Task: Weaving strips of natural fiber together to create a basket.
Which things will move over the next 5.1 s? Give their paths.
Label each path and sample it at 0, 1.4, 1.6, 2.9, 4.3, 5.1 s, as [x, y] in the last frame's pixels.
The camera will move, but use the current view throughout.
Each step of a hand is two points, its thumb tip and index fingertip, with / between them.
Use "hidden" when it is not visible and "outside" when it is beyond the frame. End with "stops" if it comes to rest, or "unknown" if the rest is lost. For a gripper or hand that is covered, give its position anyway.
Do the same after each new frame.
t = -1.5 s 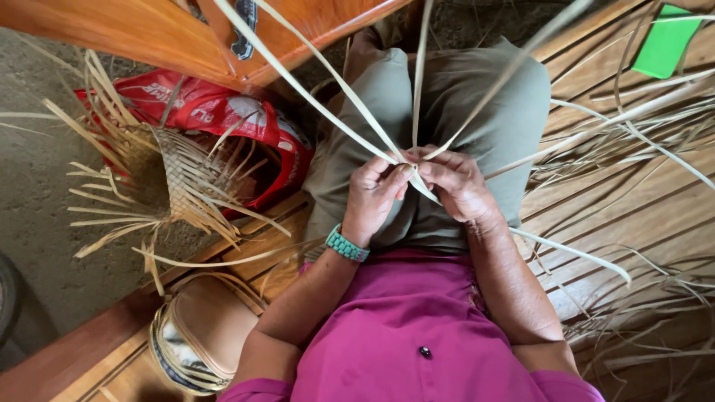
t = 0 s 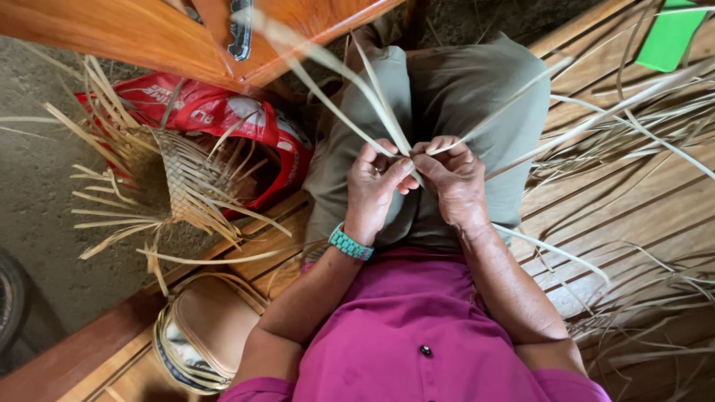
right hand: [420, 156]/[433, 150] [411, 158]/[430, 158] [417, 154]/[434, 154] [420, 155]/[438, 151] [415, 162]/[407, 160] [417, 153]/[418, 148]

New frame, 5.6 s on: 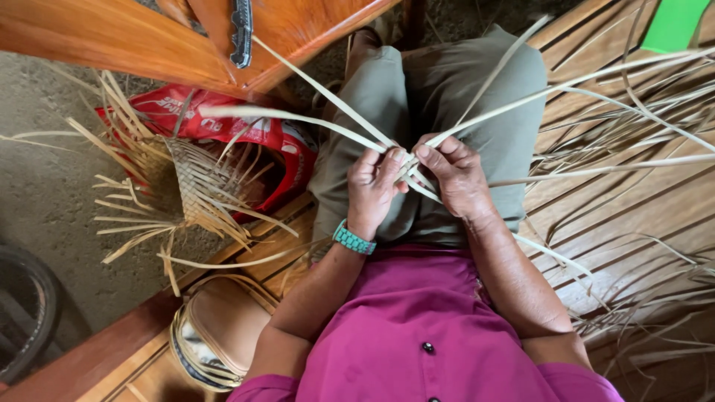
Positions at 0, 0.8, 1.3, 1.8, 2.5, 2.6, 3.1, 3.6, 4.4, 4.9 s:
bunch of pale interwoven fiber strips: [408, 165] [407, 164] [409, 165] [414, 168] [416, 167] [415, 166] [415, 167] [417, 168] [409, 164] [363, 151]
left hand: [399, 151]/[403, 151] [399, 151]/[405, 153] [400, 152]/[405, 158] [413, 157]/[410, 181] [409, 173]/[411, 173] [408, 172]/[410, 172] [406, 170]/[412, 162] [408, 173]/[410, 172] [403, 169]/[406, 165] [348, 162]/[352, 158]
right hand: [420, 149]/[418, 149] [416, 172]/[411, 150] [423, 152]/[420, 152] [424, 153]/[421, 152] [428, 152]/[424, 152] [430, 151]/[425, 152] [430, 149]/[423, 151] [424, 150]/[419, 148] [424, 181]/[416, 180] [619, 162]/[621, 157]

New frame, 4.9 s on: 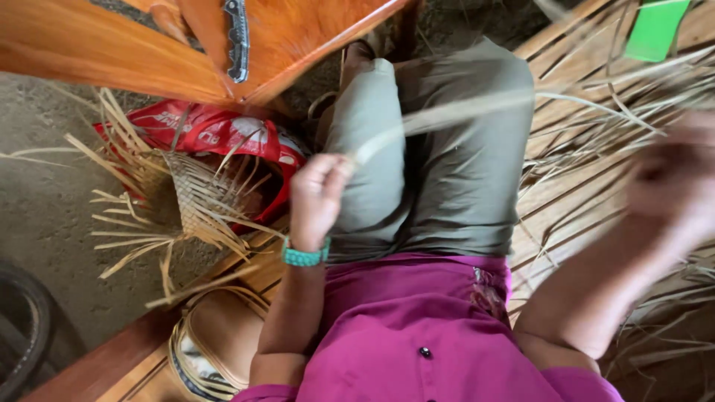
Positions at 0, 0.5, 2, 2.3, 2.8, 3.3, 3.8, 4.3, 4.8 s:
bunch of pale interwoven fiber strips: [360, 156] [403, 157] [412, 177] [405, 176] [408, 174] [401, 168] [405, 167] [407, 178] [408, 172]
left hand: [345, 167]/[349, 163] [394, 167]/[393, 159] [410, 182]/[408, 178] [403, 178]/[400, 176] [403, 181]/[401, 174] [398, 174]/[395, 171] [400, 176]/[397, 165] [406, 184]/[404, 176] [406, 179]/[396, 167]
right hand: [609, 164]/[610, 159] [441, 161]/[439, 163] [424, 167]/[418, 162] [409, 192]/[414, 173] [407, 191]/[411, 179] [408, 181]/[413, 170] [420, 174]/[419, 173] [408, 184]/[406, 184] [408, 178]/[407, 178]

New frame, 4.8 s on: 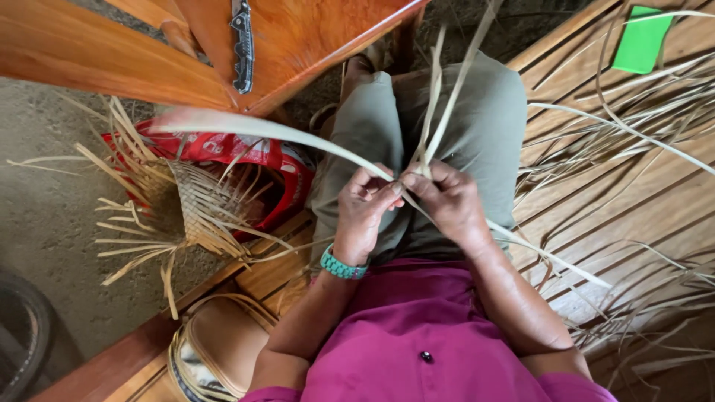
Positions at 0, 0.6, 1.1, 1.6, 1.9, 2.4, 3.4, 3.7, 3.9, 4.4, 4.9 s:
bunch of pale interwoven fiber strips: [404, 179] [393, 179] [395, 176] [399, 177] [402, 175] [400, 173] [410, 172] [417, 176] [413, 171] [421, 170] [393, 160]
left hand: [403, 185]/[393, 174] [393, 185]/[393, 174] [394, 176]/[393, 170] [397, 179]/[397, 171] [397, 180]/[397, 173] [400, 179]/[398, 170] [410, 176]/[405, 176] [420, 181]/[417, 183] [419, 184]/[418, 180] [429, 179]/[427, 175] [401, 162]/[403, 171]
right hand: [404, 184]/[403, 184] [429, 178]/[422, 182] [538, 124]/[521, 116] [445, 147]/[430, 146] [422, 167]/[416, 164] [411, 180]/[409, 184] [646, 84]/[656, 49] [415, 148]/[400, 147] [409, 165]/[397, 159] [396, 140]/[398, 144] [464, 76]/[473, 38]

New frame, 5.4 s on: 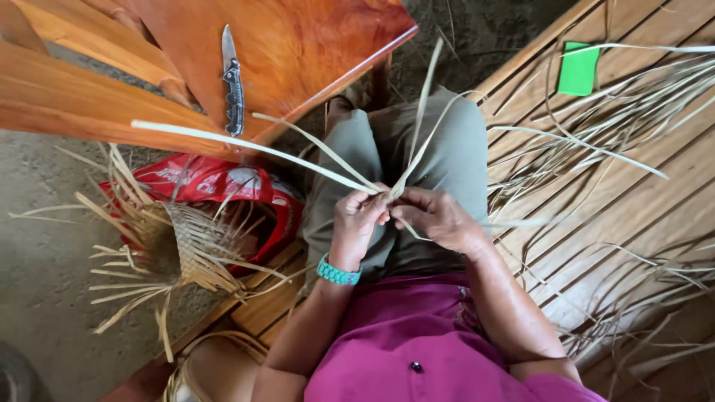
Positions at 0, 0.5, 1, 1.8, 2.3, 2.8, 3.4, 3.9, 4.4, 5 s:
bunch of pale interwoven fiber strips: [391, 195] [392, 195] [392, 197] [403, 190] [455, 148] [448, 147] [409, 176] [409, 185] [406, 183] [380, 216]
left hand: [389, 195]/[391, 193] [390, 196]/[389, 192] [390, 200]/[387, 193] [399, 206]/[397, 192] [300, 273]/[300, 265] [198, 343]/[198, 337] [417, 141]/[413, 108] [439, 100]/[440, 91] [438, 99]/[416, 91] [497, 53]/[484, 63]
right hand: [393, 213]/[387, 202] [394, 210]/[389, 210] [395, 203]/[393, 203] [402, 192]/[408, 206] [458, 150]/[462, 167] [458, 146]/[456, 158] [406, 178]/[415, 188] [401, 185]/[418, 201] [403, 188]/[412, 200] [376, 218]/[382, 224]

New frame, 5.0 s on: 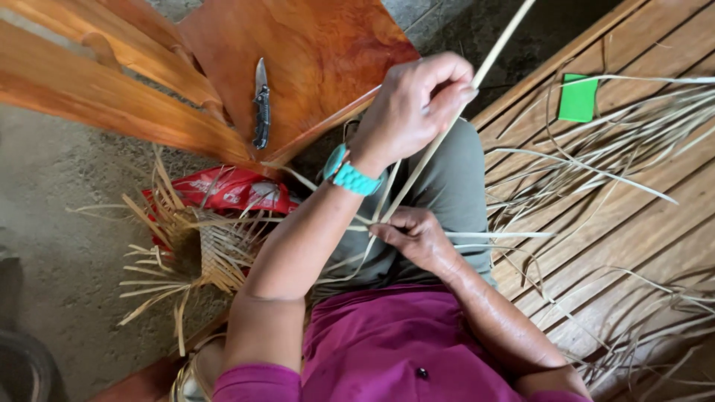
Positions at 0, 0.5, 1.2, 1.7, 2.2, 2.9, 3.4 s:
bunch of pale interwoven fiber strips: [375, 224] [384, 222] [370, 243] [356, 250] [375, 214] [390, 198] [393, 208]
left hand: [470, 90]/[459, 96] [430, 146]/[390, 158] [427, 100]/[424, 107] [392, 55]/[394, 66] [386, 14]/outside [385, 209]/[387, 204] [391, 217]/[389, 215]
right hand: [375, 232]/[381, 239] [387, 228]/[398, 239] [372, 247]/[371, 248] [366, 253]/[362, 253] [380, 219]/[385, 228] [396, 208]/[395, 218] [397, 211]/[396, 214]

